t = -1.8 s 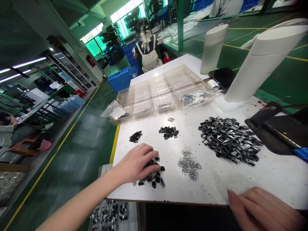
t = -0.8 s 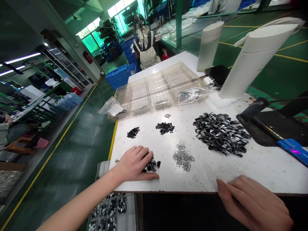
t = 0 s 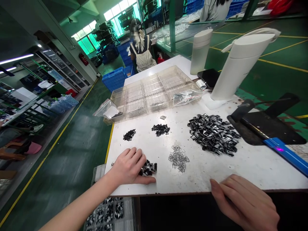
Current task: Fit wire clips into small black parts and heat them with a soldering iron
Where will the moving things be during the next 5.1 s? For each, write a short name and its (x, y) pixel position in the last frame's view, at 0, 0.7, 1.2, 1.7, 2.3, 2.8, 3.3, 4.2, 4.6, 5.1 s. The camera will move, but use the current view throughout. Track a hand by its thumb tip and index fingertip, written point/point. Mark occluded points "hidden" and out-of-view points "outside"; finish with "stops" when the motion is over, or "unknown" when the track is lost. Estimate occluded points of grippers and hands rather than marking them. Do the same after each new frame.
blue-handled soldering iron: (272, 144) (272, 144) (272, 144) (272, 144) (278, 145) hidden hidden (191, 137) (190, 137) (236, 155)
small black and silver part: hidden hidden hidden hidden hidden hidden hidden (181, 183) (175, 177) (185, 174)
left hand: (157, 181)/(145, 161) (162, 172)/(152, 166) (161, 117)/(167, 119) (160, 90)/(160, 89) (180, 170)/(179, 159) (154, 171)/(154, 162) (150, 165)/(153, 167) (180, 183)/(186, 180) (174, 178)/(179, 178) (191, 180)/(188, 169)
right hand: (208, 177)/(217, 194) (209, 177)/(218, 195) (213, 179)/(220, 197) (219, 183)/(227, 202) outside unknown

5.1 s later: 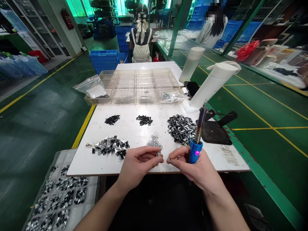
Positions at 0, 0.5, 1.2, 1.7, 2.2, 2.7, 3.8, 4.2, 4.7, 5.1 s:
blue-handled soldering iron: (196, 146) (185, 149) (189, 154) (194, 153) (188, 154) (191, 152) (192, 149) (192, 154) (192, 154) (191, 157)
small black and silver part: (159, 155) (163, 154) (162, 153) (166, 157) (163, 156) (165, 157) stops
small wire clip: (168, 160) (166, 156) (165, 154) (168, 157) (166, 154) (166, 156) stops
left hand: (163, 159)/(162, 151) (167, 158)/(165, 149) (167, 158)/(164, 149) (170, 162)/(169, 155) (165, 160)/(165, 154) (166, 160)/(169, 154) (166, 161)/(171, 158) (164, 160)/(169, 157) stops
right hand: (167, 159)/(171, 160) (167, 156)/(168, 157) (166, 155)/(167, 157) (167, 157)/(168, 158) (167, 154)/(165, 154) (165, 154)/(168, 155) (166, 157)/(169, 155) (168, 157)/(166, 157) stops

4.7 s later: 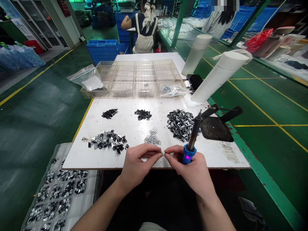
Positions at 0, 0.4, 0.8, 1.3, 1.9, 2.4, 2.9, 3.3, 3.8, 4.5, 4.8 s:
blue-handled soldering iron: (190, 150) (189, 153) (192, 155) (192, 154) (192, 159) (187, 160) (191, 153) (190, 154) (192, 158) (229, 137) (222, 133)
small black and silver part: (163, 153) (162, 153) (164, 156) (165, 156) (163, 157) (161, 157) (164, 155) (162, 156) (164, 160) (162, 165) (161, 160)
left hand: (162, 154)/(162, 152) (161, 154)/(163, 153) (161, 156)/(164, 157) (162, 157)/(166, 158) (160, 156)/(168, 156) (159, 157)/(167, 157) (161, 158)/(168, 157) (161, 159)/(166, 158) (164, 162)/(168, 162) (160, 166)/(163, 169) (159, 163)/(162, 164)
right hand: (163, 153)/(164, 154) (164, 154)/(163, 154) (165, 156)/(164, 156) (166, 157)/(166, 157) (165, 158)/(164, 158) (163, 158)/(163, 159) (165, 156)/(164, 155) (164, 157)/(163, 156) (165, 162)/(165, 162) (233, 149)/(231, 141) (225, 143)/(227, 138)

